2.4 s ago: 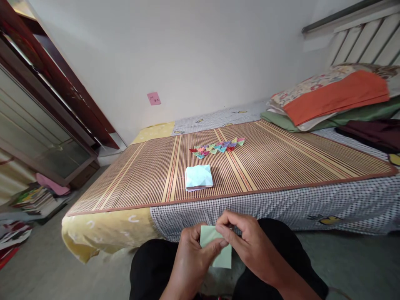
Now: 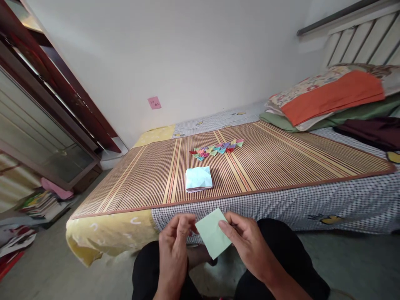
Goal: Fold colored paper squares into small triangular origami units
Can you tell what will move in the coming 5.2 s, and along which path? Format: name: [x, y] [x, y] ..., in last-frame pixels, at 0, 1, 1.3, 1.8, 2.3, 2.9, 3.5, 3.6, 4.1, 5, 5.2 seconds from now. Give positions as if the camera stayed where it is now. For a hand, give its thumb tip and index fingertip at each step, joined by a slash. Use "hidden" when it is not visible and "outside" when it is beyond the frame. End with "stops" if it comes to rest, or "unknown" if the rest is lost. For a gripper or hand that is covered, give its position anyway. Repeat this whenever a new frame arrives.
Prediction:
light green origami paper: [214, 233] [210, 237] [207, 235] [208, 236] [207, 239] [208, 244] [209, 246] [210, 246] [211, 246] [213, 249] [213, 250]
left hand: [194, 216]/[199, 225] [206, 226]/[213, 227] [198, 219]/[208, 225] [199, 219]/[211, 225] [211, 229]/[208, 239] [211, 229]/[203, 233] [213, 230]/[204, 243] [213, 230]/[204, 243] [214, 228]/[200, 229] [215, 230]/[203, 235] [215, 232]/[204, 235]
right hand: [218, 220]/[231, 239] [212, 219]/[224, 235] [221, 222]/[213, 217] [219, 233]/[215, 241] [217, 226]/[224, 241] [217, 232]/[229, 247] [221, 233]/[231, 248] [221, 233]/[232, 250] stops

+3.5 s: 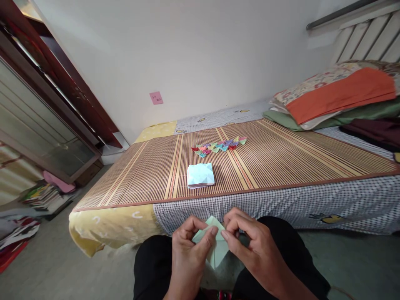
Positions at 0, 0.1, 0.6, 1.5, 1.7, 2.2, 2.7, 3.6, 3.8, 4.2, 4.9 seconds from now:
light green origami paper: [212, 242] [213, 241] [214, 241] [216, 244] [217, 246] [219, 244] [223, 234] [223, 234] [220, 231] [220, 232] [210, 229]
left hand: [216, 226]/[206, 238] [216, 225]/[207, 239] [218, 224]/[203, 225] [219, 225]/[206, 230] [219, 228]/[207, 231] [225, 230]/[210, 227] [215, 227]/[218, 222] unknown
right hand: [225, 229]/[235, 244] [225, 229]/[235, 245] [224, 229]/[237, 246] [222, 230]/[234, 244] [222, 230]/[235, 245] [226, 222]/[231, 238] [229, 215]/[233, 230] [229, 213]/[234, 227] [225, 216]/[234, 233] [223, 223]/[238, 237] [226, 224]/[233, 241]

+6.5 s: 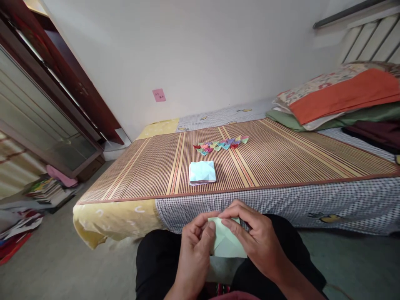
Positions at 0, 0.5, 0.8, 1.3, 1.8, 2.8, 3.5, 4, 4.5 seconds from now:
light green origami paper: [227, 238] [228, 240] [228, 241] [227, 243] [225, 242] [222, 248] [224, 235] [215, 228] [214, 228]
left hand: [217, 220]/[221, 217] [218, 222]/[214, 222] [214, 224]/[213, 222] [208, 220]/[211, 224] [218, 226]/[221, 242] [224, 241]/[224, 249] [221, 224]/[218, 225] [211, 222]/[215, 218] [205, 229]/[211, 214]
right hand: [224, 218]/[221, 223] [225, 221]/[224, 228] [225, 224]/[222, 231] [225, 225]/[223, 233] [224, 226]/[219, 227] [232, 240]/[220, 225] [222, 220]/[223, 219] [227, 222]/[220, 217] [229, 233]/[220, 226]

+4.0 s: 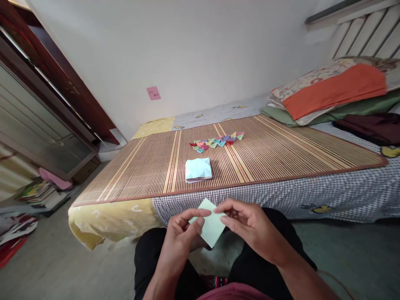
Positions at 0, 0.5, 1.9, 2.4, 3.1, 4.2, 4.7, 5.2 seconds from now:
left hand: [205, 217]/[209, 213] [200, 224]/[205, 210] [216, 221]/[217, 233] [220, 226]/[219, 241] [220, 233]/[215, 246] [211, 224]/[202, 232] [211, 219]/[202, 229] [207, 221]/[198, 207]
right hand: [221, 216]/[214, 212] [223, 227]/[214, 221] [218, 215]/[221, 221] [218, 217]/[220, 221] [217, 219]/[222, 229] [218, 215]/[222, 225] [220, 213]/[224, 223] [220, 210]/[224, 218]

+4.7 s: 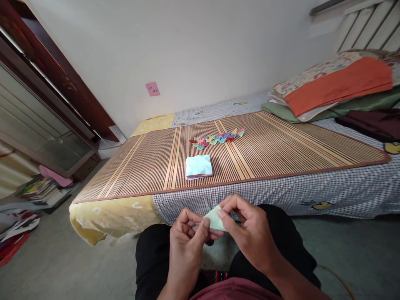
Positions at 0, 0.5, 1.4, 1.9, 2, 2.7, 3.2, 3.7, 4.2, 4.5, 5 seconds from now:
light green origami paper: [215, 219] [216, 217] [212, 224] [207, 216] [207, 216] [206, 218] [208, 218] [211, 220] [212, 219] [213, 224] [224, 238]
left hand: [212, 217]/[203, 226] [208, 218]/[199, 204] [221, 227]/[217, 240] [210, 216]/[209, 230] [209, 216]/[209, 230] [208, 215]/[205, 232] [213, 218]/[209, 232] [217, 225]/[212, 233] [206, 216]/[207, 229] [210, 221]/[207, 228] [228, 239]/[214, 235]
right hand: [221, 210]/[225, 220] [221, 207]/[225, 215] [217, 216]/[222, 224] [208, 221]/[219, 230] [207, 220]/[218, 231] [217, 213]/[232, 229] [210, 217]/[217, 229] [211, 216]/[215, 226] [213, 213]/[219, 224] [213, 218]/[222, 230] [213, 217]/[233, 232]

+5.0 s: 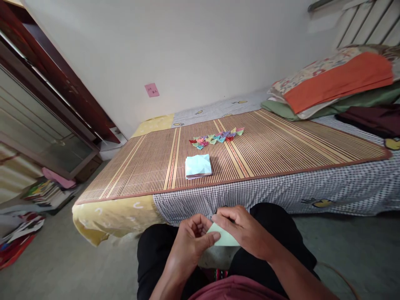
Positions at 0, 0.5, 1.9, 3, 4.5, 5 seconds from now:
light green origami paper: [221, 236] [207, 217] [214, 227] [212, 224] [205, 217] [206, 212]
left hand: [225, 236]/[212, 233] [206, 210]/[208, 211] [205, 211]/[206, 222] [206, 210]/[205, 223] [211, 212]/[215, 225] [215, 218]/[215, 208]
right hand: [211, 216]/[231, 230] [213, 223]/[213, 214] [218, 220]/[208, 222] [220, 216]/[214, 219] [212, 218]/[202, 217] [214, 217]/[204, 215]

